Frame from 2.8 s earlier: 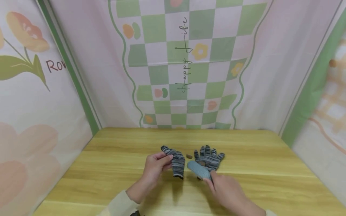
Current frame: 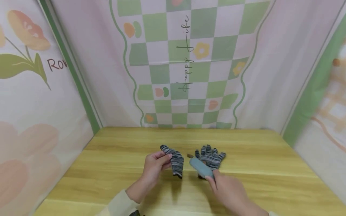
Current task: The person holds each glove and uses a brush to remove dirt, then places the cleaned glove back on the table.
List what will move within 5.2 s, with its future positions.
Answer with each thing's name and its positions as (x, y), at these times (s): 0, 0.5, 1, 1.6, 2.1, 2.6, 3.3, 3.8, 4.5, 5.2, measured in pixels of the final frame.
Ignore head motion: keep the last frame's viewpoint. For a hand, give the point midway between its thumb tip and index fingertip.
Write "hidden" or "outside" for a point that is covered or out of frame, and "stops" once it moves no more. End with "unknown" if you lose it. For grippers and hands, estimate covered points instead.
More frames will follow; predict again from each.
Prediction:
blue-gray cleaning brush: (203, 169) (193, 163) (195, 167) (199, 158) (190, 160) (192, 162) (198, 170) (192, 164) (195, 168) (194, 161)
right hand: (216, 179) (208, 175) (208, 178) (211, 169) (203, 170) (204, 172) (211, 176) (205, 176) (208, 178) (206, 172)

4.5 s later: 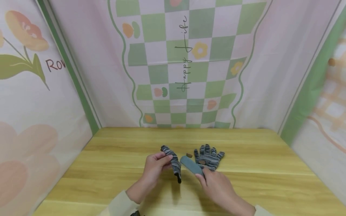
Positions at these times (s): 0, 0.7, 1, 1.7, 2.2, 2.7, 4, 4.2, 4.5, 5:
gray striped knit glove: (175, 161) (177, 162) (177, 163) (177, 161) (177, 162) (174, 160) (177, 162) (179, 165) stops
blue-gray cleaning brush: (194, 167) (193, 160) (191, 163) (198, 167) (192, 163) (191, 168) (193, 154) (191, 154) (188, 155) (188, 155)
left hand: (180, 156) (181, 157) (181, 156) (180, 157) (180, 156) (179, 155) (181, 157) (183, 158) (186, 160) (187, 161)
right hand: (207, 177) (205, 171) (204, 173) (211, 176) (204, 174) (204, 179) (202, 163) (199, 162) (196, 162) (195, 162)

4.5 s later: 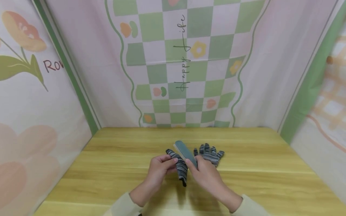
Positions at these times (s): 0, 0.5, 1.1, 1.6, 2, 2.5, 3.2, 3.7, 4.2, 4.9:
gray striped knit glove: (181, 166) (181, 165) (183, 164) (186, 166) (186, 166) (185, 160) (184, 155) (184, 156) (182, 158) (181, 160)
blue-gray cleaning brush: (187, 155) (188, 155) (188, 156) (189, 156) (190, 155) (195, 149) (196, 146) (195, 149) (194, 152) (193, 155)
left hand: (185, 160) (186, 160) (186, 157) (187, 157) (186, 160) (183, 166) (188, 167) (186, 161) (185, 161) (183, 158)
right hand: (196, 161) (194, 161) (192, 168) (197, 164) (198, 164) (202, 158) (203, 158) (200, 161) (198, 164) (198, 168)

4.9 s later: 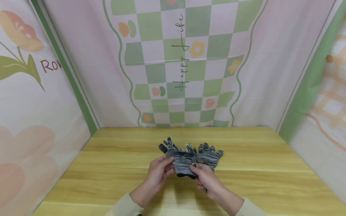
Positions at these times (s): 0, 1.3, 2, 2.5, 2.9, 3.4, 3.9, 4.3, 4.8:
gray striped knit glove: (180, 160) (176, 157) (174, 153) (175, 154) (174, 152) (175, 153) (175, 154) (175, 152) (174, 157)
blue-gray cleaning brush: (192, 154) (197, 156) (189, 164) (192, 168) (198, 174) (196, 163) (186, 170) (190, 171) (198, 170)
left hand: (182, 158) (178, 157) (181, 154) (181, 154) (177, 150) (179, 153) (179, 154) stops
right hand: (197, 168) (204, 166) (200, 174) (203, 176) (208, 180) (205, 172) (198, 179) (202, 180) (209, 177)

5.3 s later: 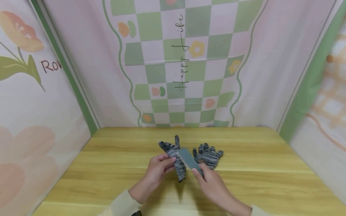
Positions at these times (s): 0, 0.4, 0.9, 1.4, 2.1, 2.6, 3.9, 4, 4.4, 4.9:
blue-gray cleaning brush: (191, 163) (190, 165) (192, 166) (192, 166) (190, 172) (197, 168) (189, 169) (190, 170) (196, 168) (191, 165)
right hand: (200, 171) (199, 173) (202, 175) (202, 176) (201, 181) (209, 177) (201, 180) (201, 180) (206, 177) (202, 175)

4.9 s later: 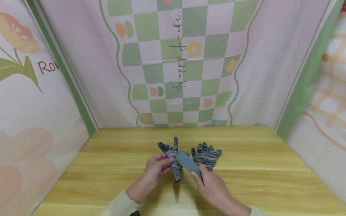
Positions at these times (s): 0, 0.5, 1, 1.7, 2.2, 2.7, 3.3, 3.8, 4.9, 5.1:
blue-gray cleaning brush: (189, 164) (188, 167) (186, 170) (190, 169) (193, 164) (187, 169) (192, 175) (195, 160) (197, 169) (197, 161)
left hand: (179, 158) (178, 158) (178, 158) (179, 158) (176, 157) (176, 156) (174, 155) stops
right hand: (201, 173) (200, 175) (198, 179) (204, 178) (204, 173) (198, 179) (204, 181) (205, 170) (208, 176) (207, 170)

